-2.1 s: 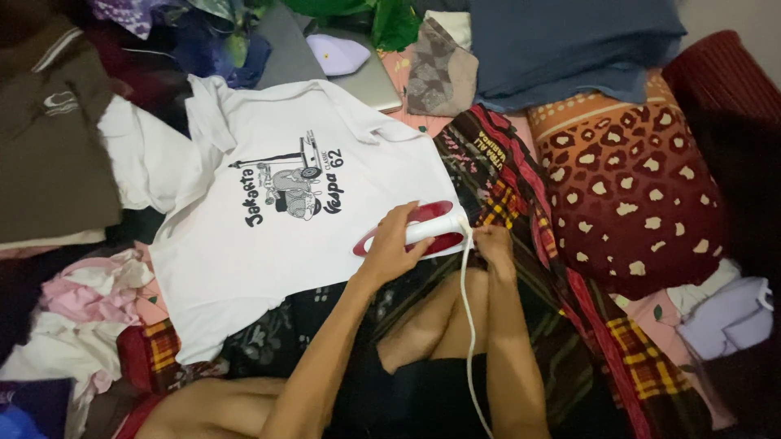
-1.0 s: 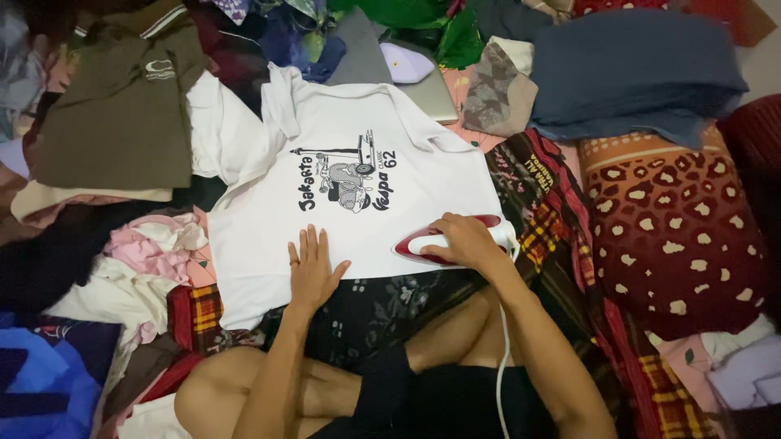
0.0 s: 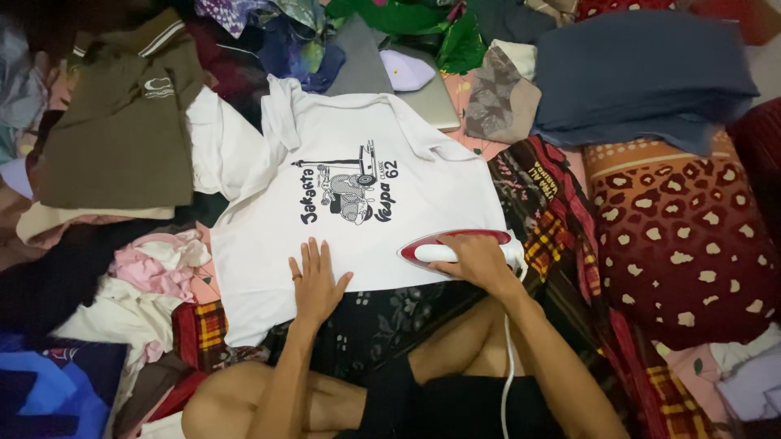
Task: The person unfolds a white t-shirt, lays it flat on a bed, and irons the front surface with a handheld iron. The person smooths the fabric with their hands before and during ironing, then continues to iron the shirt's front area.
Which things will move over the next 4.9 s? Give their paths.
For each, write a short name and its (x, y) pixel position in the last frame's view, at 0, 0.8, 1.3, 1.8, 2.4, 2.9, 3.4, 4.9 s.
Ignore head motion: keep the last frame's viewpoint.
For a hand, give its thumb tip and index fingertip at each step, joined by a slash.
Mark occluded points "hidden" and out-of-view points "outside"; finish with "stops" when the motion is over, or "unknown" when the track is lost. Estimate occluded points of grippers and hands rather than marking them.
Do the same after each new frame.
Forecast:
red and white clothes iron: (459, 252) (462, 253) (461, 253) (463, 253) (462, 250) (467, 245) (467, 243) (467, 234)
right hand: (433, 266)/(438, 240) (434, 265)/(440, 239) (435, 263)/(441, 239) (432, 257)/(442, 232) (437, 259)/(442, 232) (440, 246)/(454, 223) (445, 243)/(455, 216) (443, 227)/(461, 203)

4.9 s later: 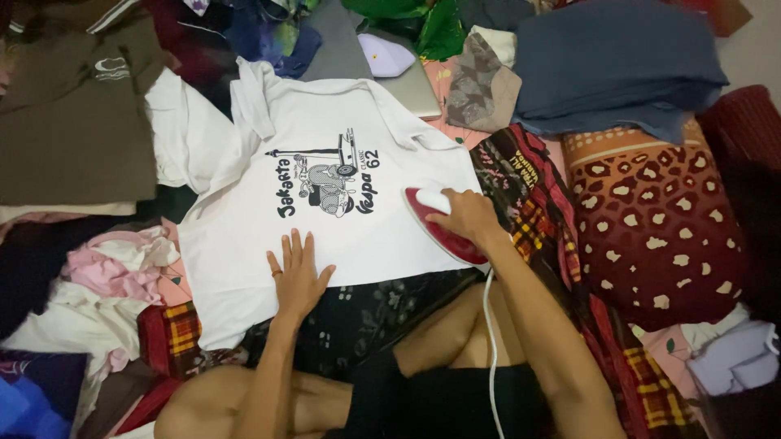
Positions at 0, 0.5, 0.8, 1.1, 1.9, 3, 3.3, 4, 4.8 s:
red and white clothes iron: (451, 224) (427, 220) (428, 223) (428, 223) (428, 223) (425, 226) (423, 226) (434, 210) (433, 215)
right hand: (428, 218)/(445, 193) (402, 215)/(419, 192) (420, 182)/(436, 175) (474, 168)/(482, 165) (466, 149)/(469, 153) (407, 216)/(418, 195) (399, 218)/(413, 194) (412, 199)/(423, 176) (408, 207)/(414, 182)

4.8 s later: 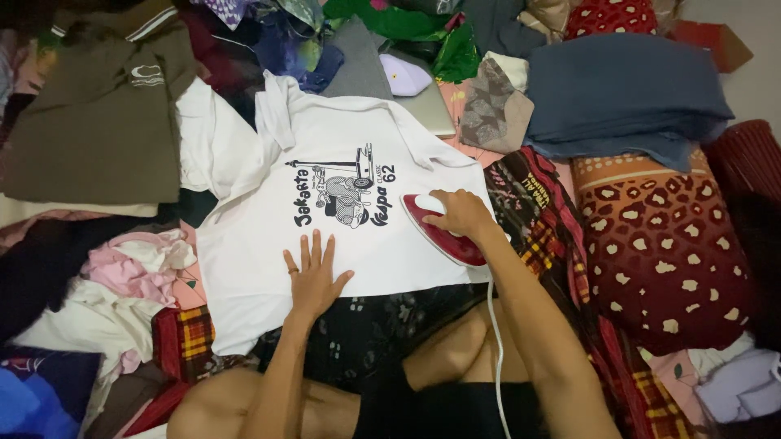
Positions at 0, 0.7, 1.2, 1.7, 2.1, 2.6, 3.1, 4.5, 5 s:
red and white clothes iron: (448, 228) (446, 221) (444, 217) (442, 221) (444, 219) (442, 217) (442, 221) (428, 219) (426, 212)
right hand: (425, 219)/(430, 195) (421, 208)/(434, 187) (422, 204)/(435, 183) (419, 211)/(428, 188) (419, 207)/(430, 185) (418, 202)/(433, 182) (418, 209)/(427, 186) (405, 208)/(415, 185) (404, 199)/(417, 178)

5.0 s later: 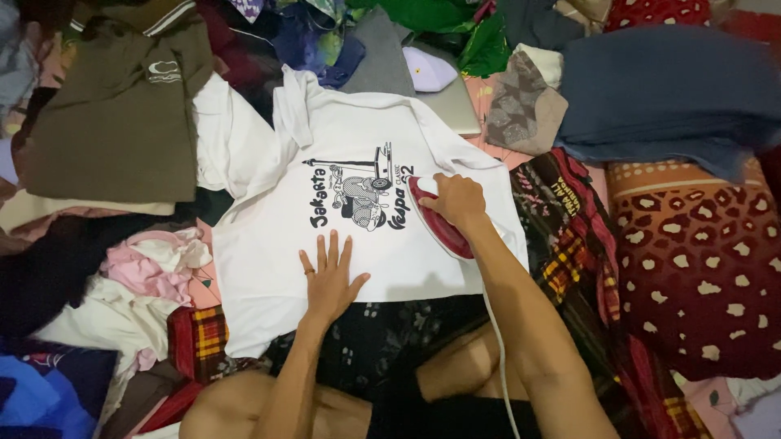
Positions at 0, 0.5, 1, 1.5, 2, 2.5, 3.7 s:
red and white clothes iron: (445, 216) (446, 211) (459, 220) (471, 226) (468, 218) (472, 220) (484, 232)
right hand: (423, 203)/(437, 181) (426, 193)/(442, 174) (439, 202)/(454, 183) (450, 206)/(468, 188) (446, 199)/(466, 182) (452, 201)/(471, 184) (465, 213)/(486, 193)

